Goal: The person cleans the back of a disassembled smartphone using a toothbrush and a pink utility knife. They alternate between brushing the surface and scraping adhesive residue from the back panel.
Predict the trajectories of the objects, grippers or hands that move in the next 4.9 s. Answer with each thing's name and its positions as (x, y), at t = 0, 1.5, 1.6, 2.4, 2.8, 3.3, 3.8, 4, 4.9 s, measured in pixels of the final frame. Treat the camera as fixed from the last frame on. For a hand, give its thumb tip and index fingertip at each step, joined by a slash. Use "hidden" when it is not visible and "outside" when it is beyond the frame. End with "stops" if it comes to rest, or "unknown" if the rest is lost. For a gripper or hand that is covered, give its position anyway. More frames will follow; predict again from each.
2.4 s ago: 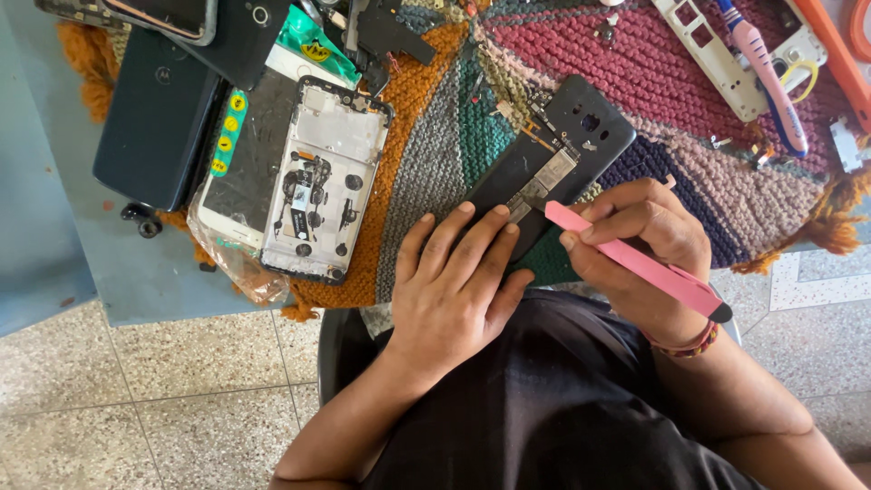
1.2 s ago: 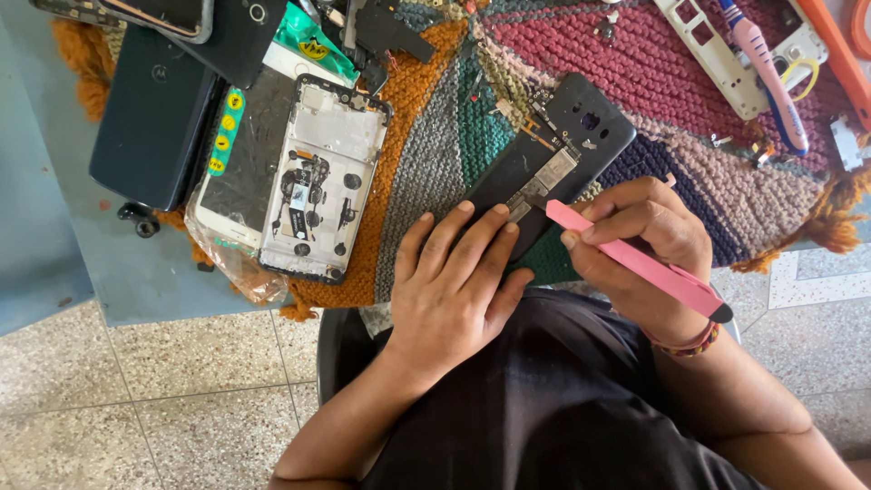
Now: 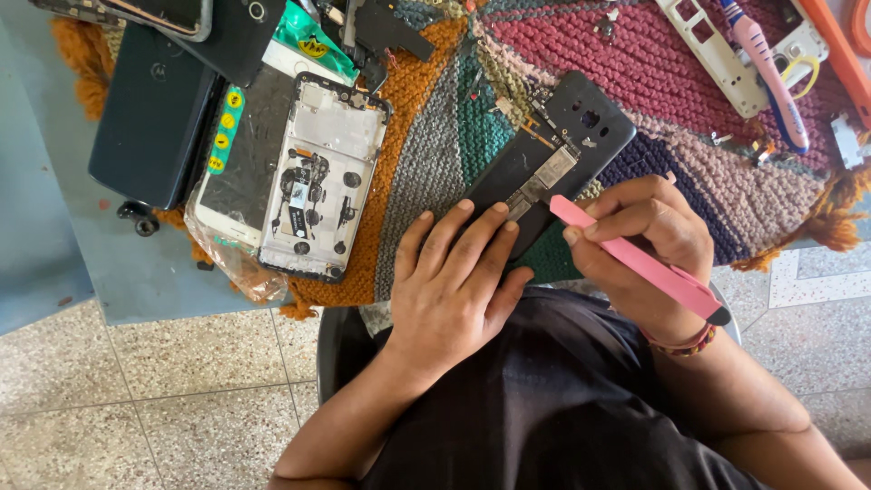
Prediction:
pink utility knife: (633, 257) (636, 257) (637, 256) (612, 237) (627, 273) (616, 270) stops
narrow circuit board with metal shields: (540, 182) (542, 182) (543, 182) (513, 196) stops
left hand: (527, 269)/(509, 226) (527, 269)/(508, 225) (525, 269)/(508, 227) (517, 298)/(536, 268) (524, 277)/(526, 235) (530, 279)/(536, 227) stops
right hand: (568, 232)/(595, 235) (573, 227)/(599, 232) (574, 227)/(600, 232) (553, 221)/(569, 217) (563, 244)/(590, 245) (552, 242)/(577, 246) stops

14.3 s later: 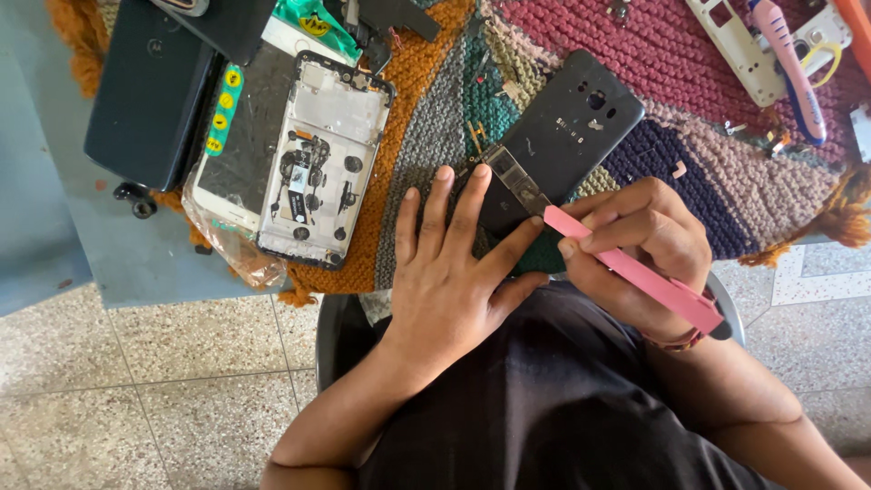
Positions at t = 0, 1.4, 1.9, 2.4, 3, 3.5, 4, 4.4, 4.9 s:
pink utility knife: (631, 269) (848, 104) (728, 84) stops
blue and pink toothbrush: (785, 54) (785, 54) (774, 45) (769, 112) (614, 221) (605, 231) (623, 207) (620, 210) (615, 219)
narrow circuit board with metal shields: (517, 181) (527, 193) (538, 180) (535, 168) stops
left hand: (541, 277)/(535, 219) (487, 214)/(482, 195) (506, 252)/(508, 237) (530, 260)/(503, 217) stops
right hand: (565, 239)/(593, 244) (796, 134)/(843, 99) (770, 112)/(789, 77) (773, 153)/(765, 120) (627, 243)/(607, 204) (627, 243)/(599, 209) (632, 234)/(609, 202) (639, 234)/(616, 198) (634, 240)/(609, 201)

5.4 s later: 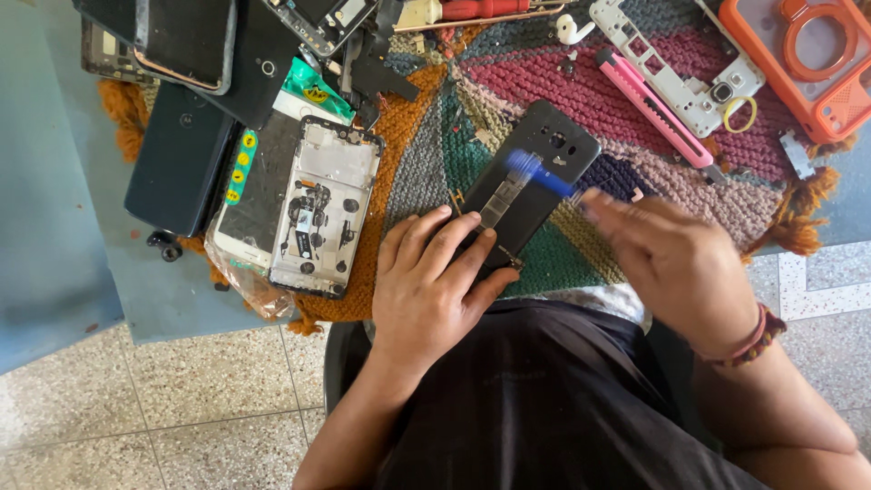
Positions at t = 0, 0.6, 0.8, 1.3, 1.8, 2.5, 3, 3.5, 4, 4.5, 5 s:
blue and pink toothbrush: (599, 206) (581, 224) (606, 195) (593, 214) (575, 243) (602, 209) (606, 203) (586, 221) (575, 232) (583, 239) (652, 187)
right hand: (605, 239)/(584, 206) (603, 243)/(578, 209) (613, 228)/(590, 193) (611, 244)/(587, 208) (599, 261)/(573, 228) (616, 243)/(585, 208) (615, 239)/(588, 204) (607, 244)/(579, 209) (601, 251)/(569, 219) (608, 252)/(577, 219) (663, 210)/(639, 182)

